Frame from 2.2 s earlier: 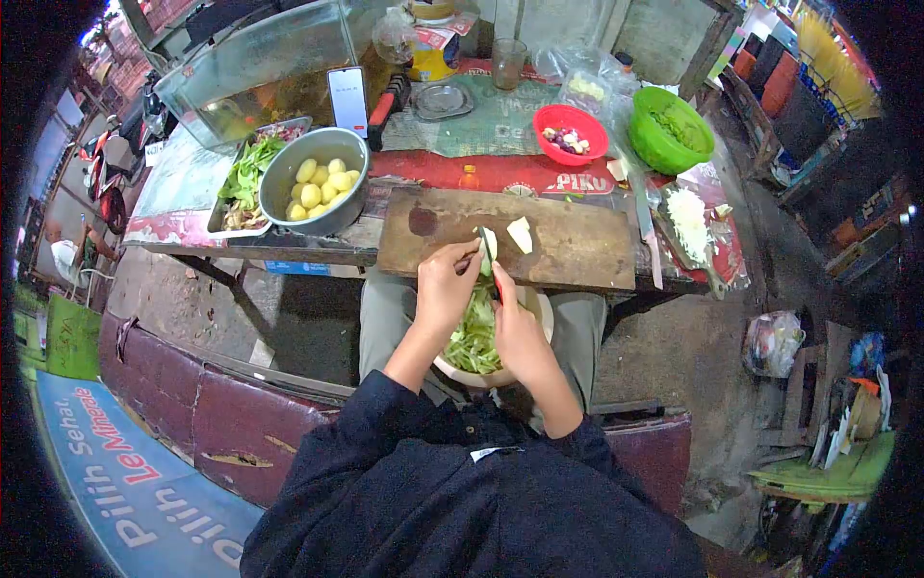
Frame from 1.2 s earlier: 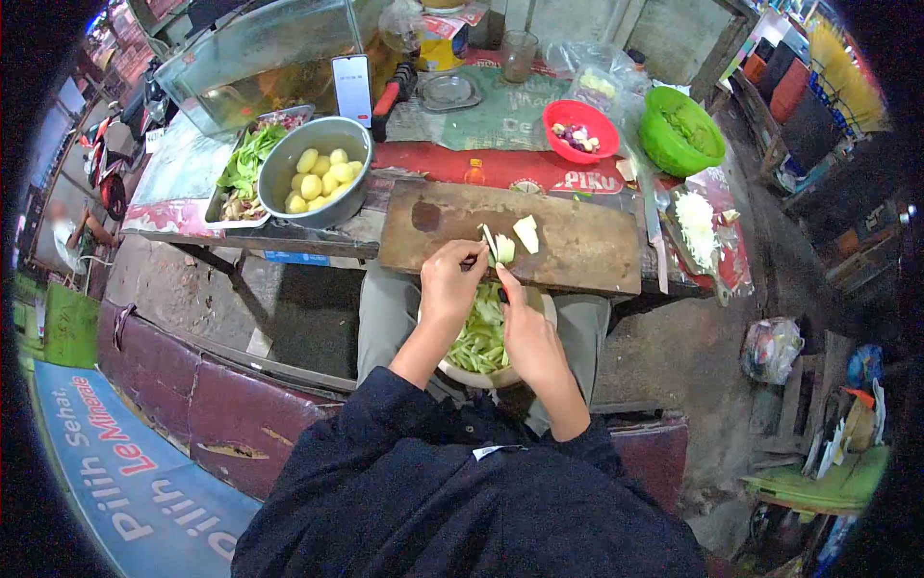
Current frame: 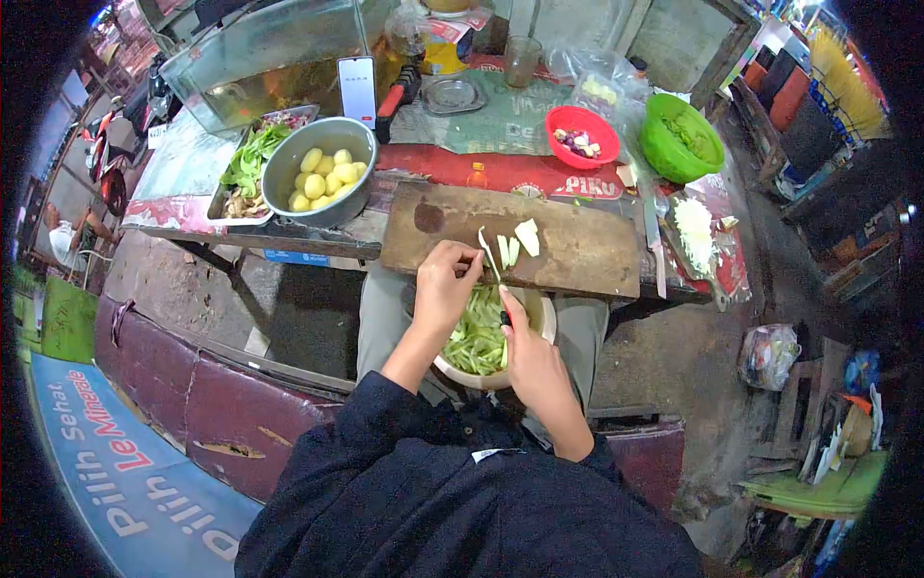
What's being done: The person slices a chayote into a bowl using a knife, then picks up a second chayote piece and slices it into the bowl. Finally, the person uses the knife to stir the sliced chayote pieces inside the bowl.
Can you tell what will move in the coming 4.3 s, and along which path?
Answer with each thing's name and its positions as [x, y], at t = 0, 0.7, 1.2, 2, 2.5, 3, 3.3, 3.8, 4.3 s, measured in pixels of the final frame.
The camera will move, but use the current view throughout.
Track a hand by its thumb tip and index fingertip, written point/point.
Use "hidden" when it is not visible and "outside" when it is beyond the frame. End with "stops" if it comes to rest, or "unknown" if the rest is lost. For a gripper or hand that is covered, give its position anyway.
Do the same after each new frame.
red-handled knife: [500, 286] [539, 299] [532, 343] [548, 338] [577, 341] [530, 293] [492, 276] [498, 279] [497, 284]
small pale chayote slice: [527, 237] [527, 237] [527, 237] [527, 237] [529, 238] [477, 240] [475, 248] stops
left hand: [479, 256]/[475, 254] [478, 228]/[481, 217] [483, 293]/[482, 270] [492, 304]/[490, 290] [531, 254]/[534, 231] [479, 251]/[470, 234] [472, 243]/[464, 240] stops
right hand: [508, 328]/[509, 288] [544, 331]/[547, 291] [546, 366]/[538, 333] [571, 380]/[570, 346] [589, 378]/[593, 344] [533, 333]/[537, 295] [500, 310]/[501, 273] [505, 317]/[506, 279] [503, 322]/[504, 284]

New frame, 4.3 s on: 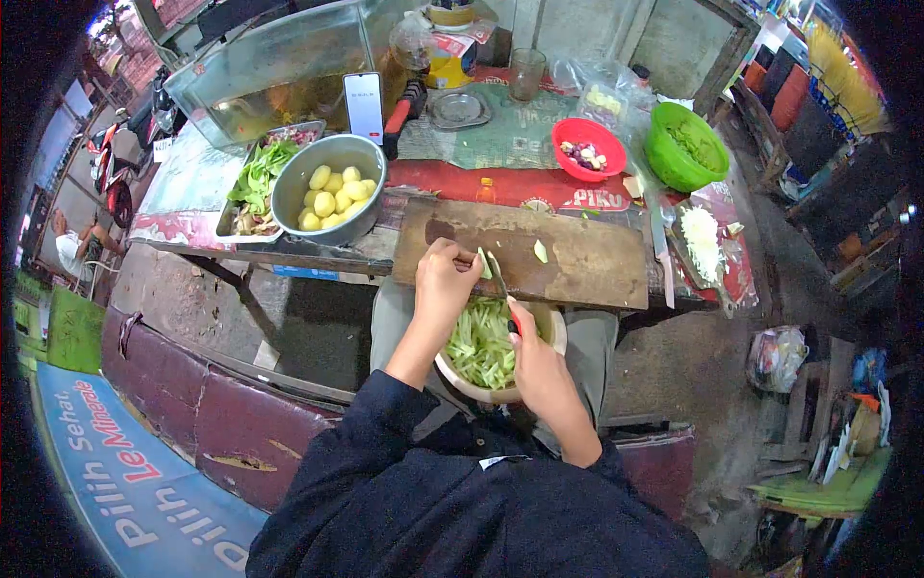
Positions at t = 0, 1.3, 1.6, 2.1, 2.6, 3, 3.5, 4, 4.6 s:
red-handled knife: [508, 301] [566, 375] [590, 386] [505, 294] [508, 288] [480, 303] [481, 306] [497, 324] [566, 347]
small chayote sliver: [540, 251] [543, 256] [506, 235] [467, 264] [468, 273] [466, 279] [465, 281] [471, 280] hidden
left hand: [478, 257]/[470, 259] [540, 265]/[545, 249] [506, 239]/[505, 226] [460, 267]/[454, 262] [460, 269]/[455, 267] [460, 273]/[453, 270] [459, 275]/[453, 273] [455, 272]/[451, 264] [501, 301]/[510, 290]
right hand: [515, 337]/[516, 300] [582, 389]/[571, 370] [605, 401]/[592, 374] [519, 330]/[516, 296] [519, 327]/[514, 290] [496, 346]/[490, 300] [497, 345]/[492, 297] [517, 358]/[513, 319] [570, 364]/[567, 339]

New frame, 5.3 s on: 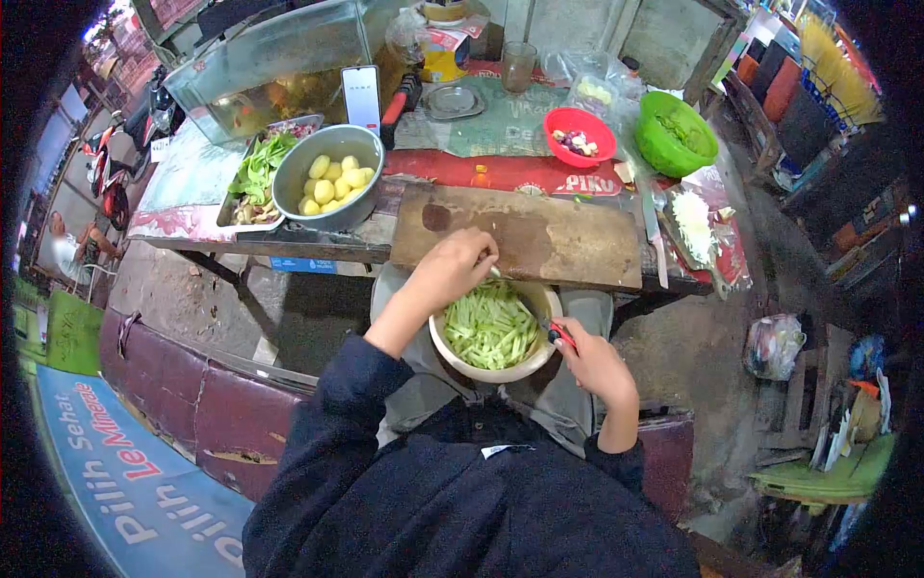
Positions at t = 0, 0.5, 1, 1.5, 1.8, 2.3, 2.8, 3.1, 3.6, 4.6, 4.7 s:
red-handled knife: [554, 328] [601, 349] [595, 343] [595, 346] [595, 345] [592, 341] [566, 337] [560, 335] [573, 337] [519, 268] [521, 268]
large peeled green chayote piece: hidden hidden hidden hidden hidden [517, 320] [510, 318] [512, 327] [507, 334] [504, 243] [507, 243]
left hand: [493, 258]/[490, 249] [512, 311]/[524, 303] [502, 335]/[499, 331] [495, 315]/[504, 301] [496, 329]/[509, 303] [519, 308]/[510, 299] [517, 340]/[514, 305] [509, 332]/[511, 318] [510, 335]/[515, 322] [504, 268]/[493, 230] [506, 266]/[496, 227]
right hand: [559, 342]/[556, 320] [612, 365]/[606, 340] [607, 357]/[601, 331] [605, 360]/[600, 337] [607, 360]/[601, 334] [600, 360]/[596, 334] [583, 358]/[577, 331] [578, 358]/[572, 331] [587, 355]/[579, 326] [523, 319]/[533, 269] [527, 318]/[536, 268]

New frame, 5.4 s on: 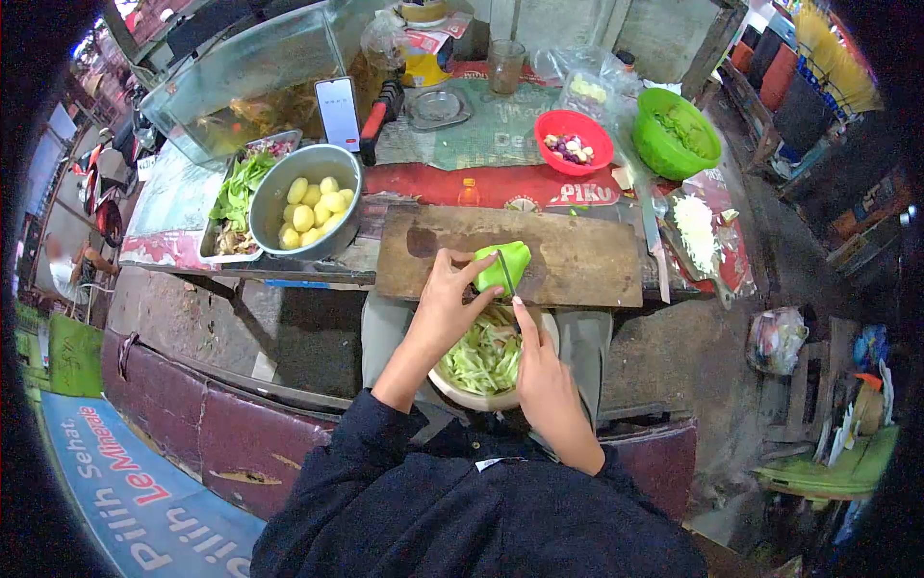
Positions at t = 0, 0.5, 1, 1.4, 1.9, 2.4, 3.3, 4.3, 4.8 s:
red-handled knife: [513, 293] [508, 287] [537, 311] [516, 298] [510, 294] [510, 294] [512, 298] [530, 313] [504, 293]
left hand: [494, 293]/[492, 254] [491, 294]/[487, 250] [494, 292]/[483, 255] [488, 264]/[480, 255] [487, 262]/[477, 260] stops
right hand: [528, 355]/[523, 300] [516, 340]/[519, 288] [537, 348]/[542, 304] [522, 350]/[527, 298] [515, 348]/[520, 297] [517, 347]/[519, 299] [519, 353]/[521, 301] [538, 367]/[538, 319] [510, 340]/[511, 292]

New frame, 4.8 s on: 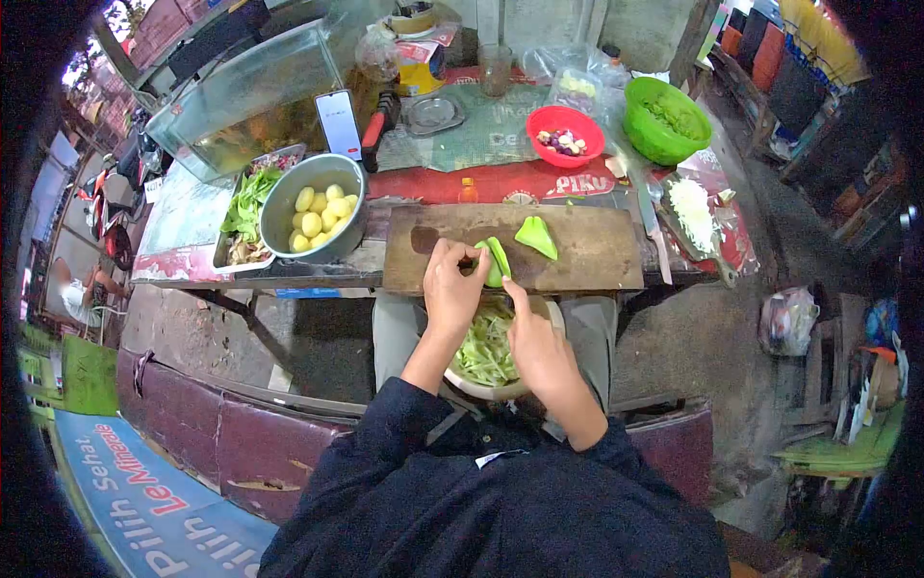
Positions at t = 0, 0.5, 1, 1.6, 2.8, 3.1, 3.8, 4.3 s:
red-handled knife: [505, 282] [532, 305] [507, 287] [529, 308] [500, 292] [495, 284] [500, 296] [502, 294]
right hand: [514, 327]/[512, 280] [546, 361]/[543, 310] [518, 336]/[513, 287] [543, 364]/[539, 316] [517, 341]/[510, 294] [506, 333]/[502, 288] [514, 347]/[511, 297] [516, 347]/[513, 296]

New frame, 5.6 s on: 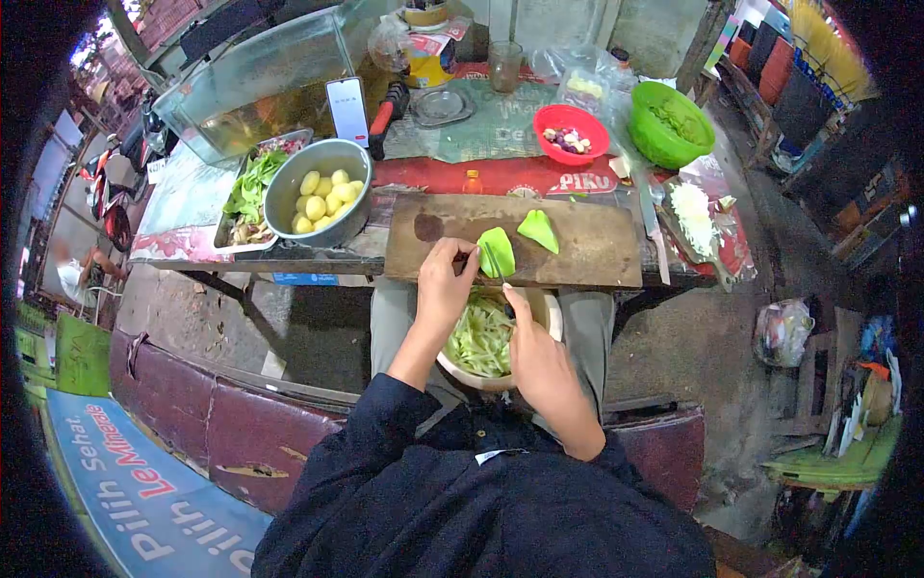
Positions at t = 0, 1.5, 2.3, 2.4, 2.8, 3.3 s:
red-handled knife: [504, 285] [474, 301] [485, 289] [480, 290] [481, 286] [476, 282]
green chayote slice: [484, 259] [462, 262] stops
left hand: [475, 251]/[471, 248] [455, 261]/[449, 245] [450, 261]/[447, 247] [440, 257]/[433, 238] [448, 250]/[443, 239] [452, 252]/[449, 251]
right hand: [517, 338]/[513, 287] [473, 322]/[472, 282] [493, 319]/[494, 277] [491, 326]/[489, 284] [505, 328]/[490, 284] [493, 317]/[483, 280]

